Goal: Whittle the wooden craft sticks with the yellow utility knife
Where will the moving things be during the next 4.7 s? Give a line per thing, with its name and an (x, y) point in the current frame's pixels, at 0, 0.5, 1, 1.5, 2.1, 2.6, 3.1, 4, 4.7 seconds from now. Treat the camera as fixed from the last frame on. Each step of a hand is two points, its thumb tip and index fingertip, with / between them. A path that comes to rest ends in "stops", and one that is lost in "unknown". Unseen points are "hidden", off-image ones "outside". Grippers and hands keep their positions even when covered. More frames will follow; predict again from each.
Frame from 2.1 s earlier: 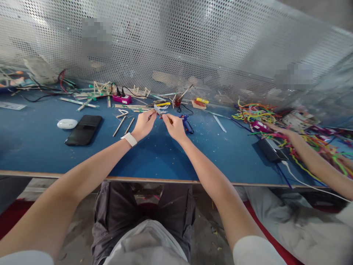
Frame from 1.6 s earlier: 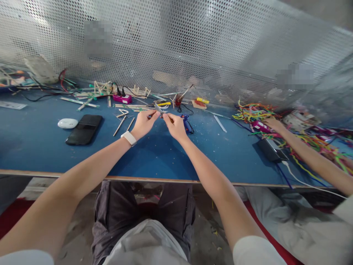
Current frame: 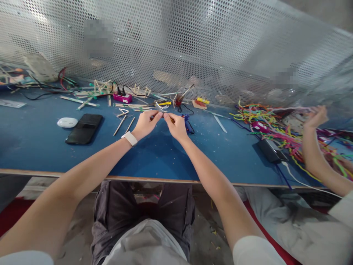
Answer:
left hand: (163, 112)/(159, 120) (163, 112)/(160, 120) (163, 112)/(157, 121) (163, 112)/(161, 119) (163, 113)/(162, 119) (161, 114)/(160, 121) (160, 114)/(160, 122) (158, 111)/(159, 115) (150, 107)/(152, 110)
right hand: (164, 112)/(162, 121) (163, 112)/(162, 121) (163, 113)/(162, 122) (164, 112)/(163, 122) (165, 113)/(167, 125) (165, 114)/(164, 124) (163, 114)/(161, 123) (170, 109)/(165, 118) (154, 122)/(158, 122)

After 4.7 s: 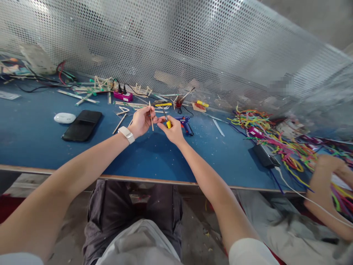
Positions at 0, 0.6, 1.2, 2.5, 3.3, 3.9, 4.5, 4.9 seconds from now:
thin wooden craft stick: (151, 116) (151, 116) (159, 116) (156, 115) (163, 118) (160, 120) (155, 121) (155, 121)
left hand: (151, 106)/(153, 110) (151, 106)/(152, 110) (161, 110)/(162, 113) (107, 117)/(104, 109) (156, 126)/(164, 125) (149, 126)/(163, 126) (86, 128)/(94, 108) (86, 130)/(94, 109)
right hand: (155, 122)/(158, 122) (158, 120)/(157, 121) (159, 120)/(160, 117) (157, 124)/(157, 122) (162, 122)/(163, 120) (160, 124)/(162, 122) (156, 125)/(158, 125) (156, 125)/(158, 124)

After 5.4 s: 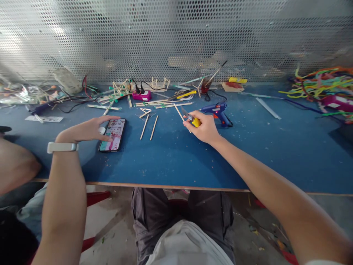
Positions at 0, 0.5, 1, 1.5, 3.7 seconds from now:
left hand: (115, 139)/(117, 118) (116, 137)/(119, 120) (115, 138)/(120, 120) (115, 125)/(113, 112) unknown

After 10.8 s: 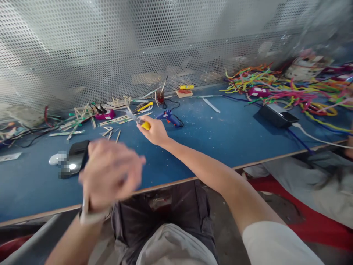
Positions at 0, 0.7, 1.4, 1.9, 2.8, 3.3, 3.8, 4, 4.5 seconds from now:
yellow utility knife: (143, 124) (149, 124) (153, 123) (149, 125) (156, 123) (162, 123) stops
thin wooden craft stick: (133, 116) (132, 121) (142, 126) (143, 127) (136, 129) stops
left hand: (135, 138)/(132, 145) (133, 111)/(140, 122) (144, 123)/(149, 125) (147, 125)/(145, 130) (139, 117)/(143, 122) (136, 115)/(139, 121) (136, 115)/(138, 121) (135, 114)/(138, 121) (140, 115)/(145, 124)
right hand: (138, 126)/(138, 124) (137, 125)/(145, 127) (147, 124)/(154, 128) (144, 126)/(155, 132) (144, 127)/(150, 127) (145, 128)/(149, 122) (149, 124)/(150, 122) (149, 125)/(150, 122) (148, 119)/(157, 125)

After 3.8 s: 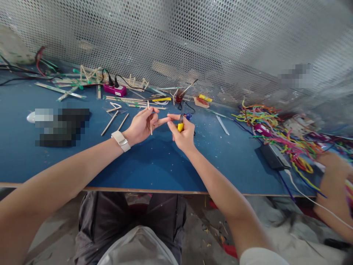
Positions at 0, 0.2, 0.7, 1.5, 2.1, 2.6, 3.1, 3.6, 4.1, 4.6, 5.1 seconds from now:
yellow utility knife: (181, 125) (181, 125) (184, 123) (168, 125) stops
thin wooden craft stick: (150, 118) (150, 117) (153, 119) (157, 121) stops
left hand: (155, 104)/(156, 111) (156, 102)/(157, 111) (163, 107)/(163, 118) (163, 121)/(160, 128) (167, 116)/(158, 128) (168, 116)/(156, 130) (168, 119)/(157, 131) (168, 117)/(155, 129) (167, 121)/(159, 133) (169, 118)/(156, 132) (169, 116)/(155, 131)
right hand: (168, 120)/(167, 117) (167, 121)/(167, 117) (172, 115)/(173, 123) (165, 119)/(164, 132) (165, 116)/(168, 132) stops

